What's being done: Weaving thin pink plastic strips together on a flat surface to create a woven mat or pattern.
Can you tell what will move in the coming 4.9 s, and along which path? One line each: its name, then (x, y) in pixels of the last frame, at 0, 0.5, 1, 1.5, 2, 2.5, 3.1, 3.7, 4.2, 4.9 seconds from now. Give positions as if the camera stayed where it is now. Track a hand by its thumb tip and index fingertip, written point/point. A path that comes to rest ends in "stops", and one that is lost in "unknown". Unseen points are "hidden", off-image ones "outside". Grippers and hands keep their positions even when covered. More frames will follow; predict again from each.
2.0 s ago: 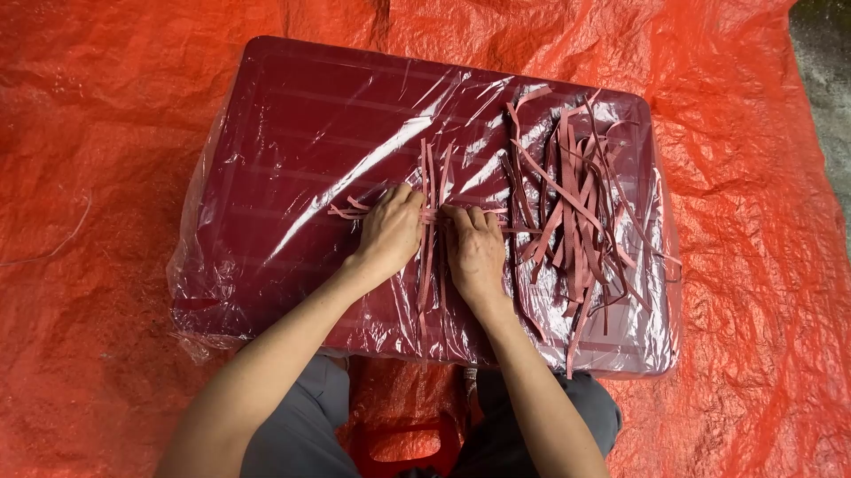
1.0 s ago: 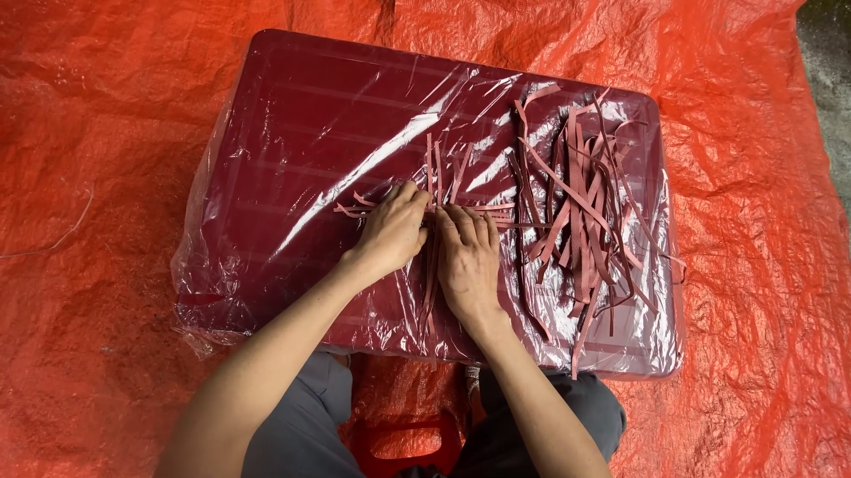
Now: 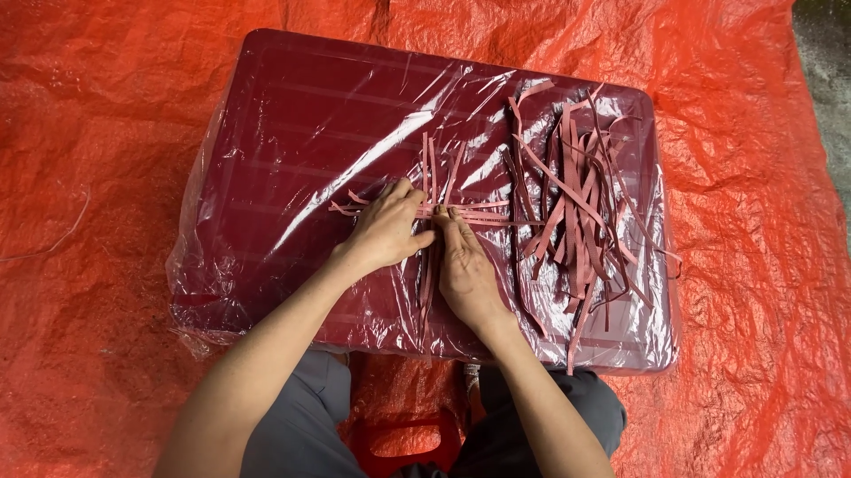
right hand: (460, 270)/(431, 217) (435, 256)/(430, 218) (438, 265)/(432, 213) (438, 259)/(437, 209) (435, 260)/(430, 211) (458, 254)/(437, 208) (466, 263)/(436, 207) stops

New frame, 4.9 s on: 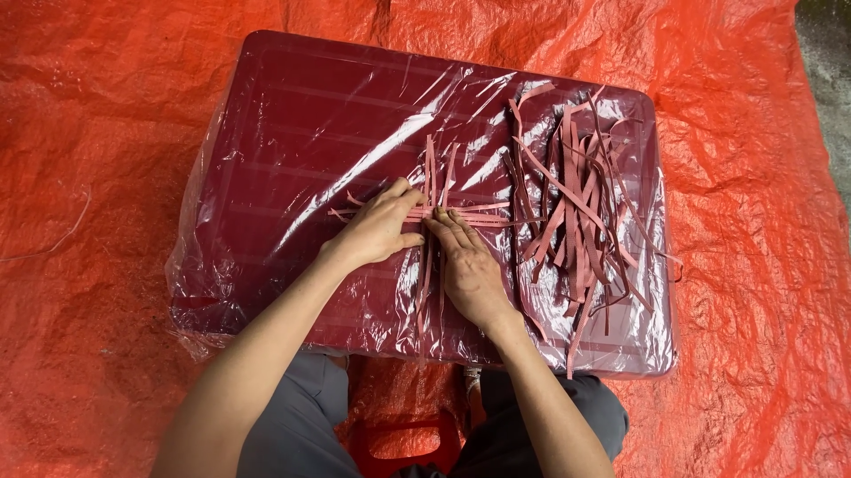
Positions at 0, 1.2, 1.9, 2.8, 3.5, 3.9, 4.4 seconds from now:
left hand: (414, 242)/(421, 206) (414, 241)/(419, 208) (422, 248)/(426, 205) (419, 297)/(433, 273) (420, 299)/(434, 275) (418, 303)/(427, 280) (414, 265)/(424, 251)
right hand: (468, 270)/(425, 220) (466, 271)/(422, 223) (466, 268)/(424, 226) (460, 268)/(420, 225) (473, 249)/(438, 217) (453, 256)/(422, 224) (450, 261)/(430, 227)

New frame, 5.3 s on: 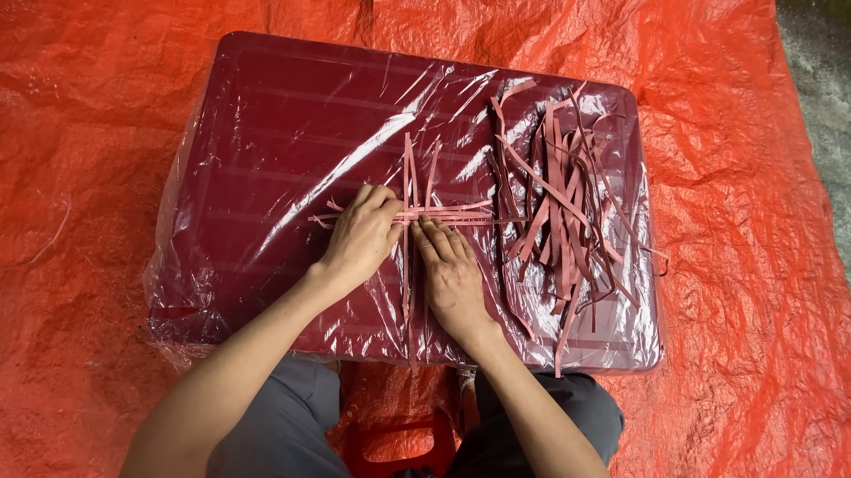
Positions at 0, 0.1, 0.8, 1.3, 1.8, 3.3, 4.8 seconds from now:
left hand: (398, 230)/(399, 213) (400, 230)/(400, 213) (400, 229)/(402, 214) (398, 228)/(404, 219) (399, 227)/(404, 220) (399, 239)/(405, 215) (428, 225)/(442, 204)
right hand: (440, 265)/(414, 230) (440, 265)/(414, 231) (438, 265)/(414, 230) (458, 270)/(414, 230) (462, 279)/(416, 219) (442, 266)/(413, 215) (433, 262)/(411, 234)

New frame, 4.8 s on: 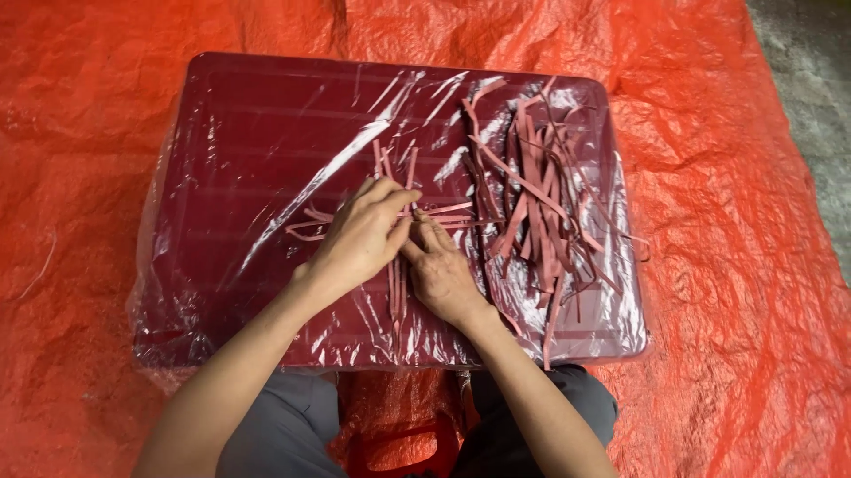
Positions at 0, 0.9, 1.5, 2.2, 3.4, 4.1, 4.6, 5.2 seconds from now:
single pink plastic strip: hidden hidden (563, 153) (559, 151) (311, 189) (334, 246) stops
left hand: (404, 226)/(417, 205) (512, 175)/(527, 163) (527, 158)/(544, 153) (519, 158)/(531, 156) (311, 143)/(327, 139) (379, 237)/(380, 226) (380, 237)/(381, 220) (383, 238)/(383, 218)
right hand: (416, 263)/(392, 237) (422, 263)/(396, 236) (568, 179)/(570, 167) (562, 180)/(565, 184) (427, 244)/(423, 219) (407, 251)/(412, 222) (414, 260)/(406, 218) (403, 255)/(402, 219)

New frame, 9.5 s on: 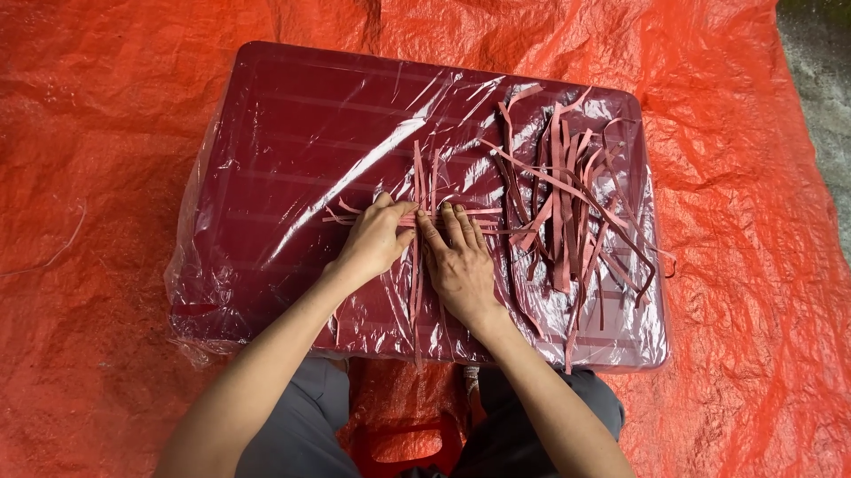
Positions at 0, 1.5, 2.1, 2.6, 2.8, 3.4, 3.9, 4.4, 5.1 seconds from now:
single pink plastic strip: (363, 240) (410, 157) (408, 160) (409, 157) (410, 158) (409, 179) (414, 201) (418, 206) (415, 208)
left hand: (410, 237)/(417, 210) (413, 159)/(418, 146) (412, 158)/(415, 152) (416, 163)/(419, 151) (415, 159)/(427, 162) (414, 181)/(420, 175) (419, 203)/(424, 179) (437, 192)/(430, 179) (398, 237)/(407, 209)

